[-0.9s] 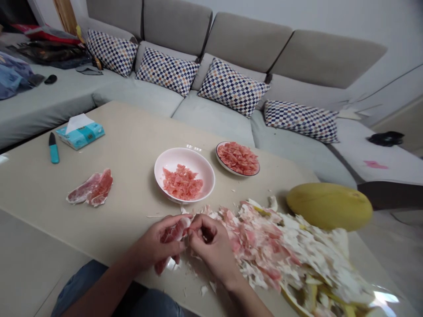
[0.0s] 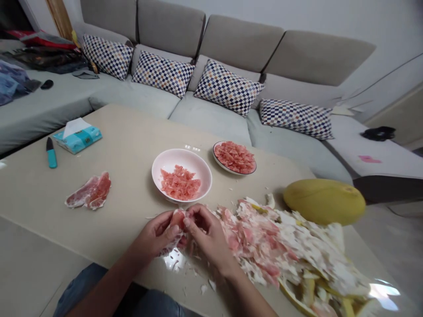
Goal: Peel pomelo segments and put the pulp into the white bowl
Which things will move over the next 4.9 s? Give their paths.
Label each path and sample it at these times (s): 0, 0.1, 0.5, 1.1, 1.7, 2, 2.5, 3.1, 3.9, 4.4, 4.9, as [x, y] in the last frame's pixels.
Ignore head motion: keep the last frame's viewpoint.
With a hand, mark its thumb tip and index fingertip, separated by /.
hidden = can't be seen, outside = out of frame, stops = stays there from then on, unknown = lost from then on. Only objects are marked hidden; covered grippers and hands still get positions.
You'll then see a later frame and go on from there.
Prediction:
pink pomelo segment: [176, 228] [176, 227] [175, 229] [172, 239] [172, 238] [173, 246] [160, 240] [162, 238] [179, 249] [186, 255] [189, 258]
left hand: [182, 226]/[188, 216] [182, 226]/[187, 216] [180, 227]/[180, 225] [179, 226]/[179, 238] [177, 224]/[177, 239] [175, 227]/[175, 247] [155, 216]/[165, 229] [156, 218]/[170, 220] [192, 261]/[185, 249] [191, 261]/[188, 258] [189, 262]/[190, 265]
right hand: [186, 216]/[188, 221] [185, 218]/[187, 224] [187, 221]/[189, 229] [193, 218]/[193, 225] [184, 222]/[185, 231] [186, 227]/[188, 237] [211, 212]/[206, 222] [194, 222]/[185, 215] [190, 242]/[187, 241] [193, 248]/[192, 255] [199, 257]/[197, 265]

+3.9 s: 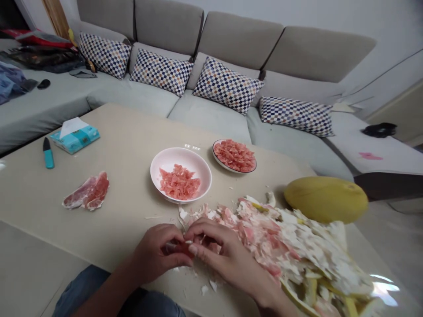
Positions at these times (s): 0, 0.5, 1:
pink pomelo segment: [178, 250] [186, 257] [188, 260]
left hand: [192, 262]/[185, 250] [191, 262]/[188, 259] [189, 263]/[190, 266]
right hand: [190, 243]/[186, 242] [193, 249]/[192, 257] [199, 258]/[198, 266]

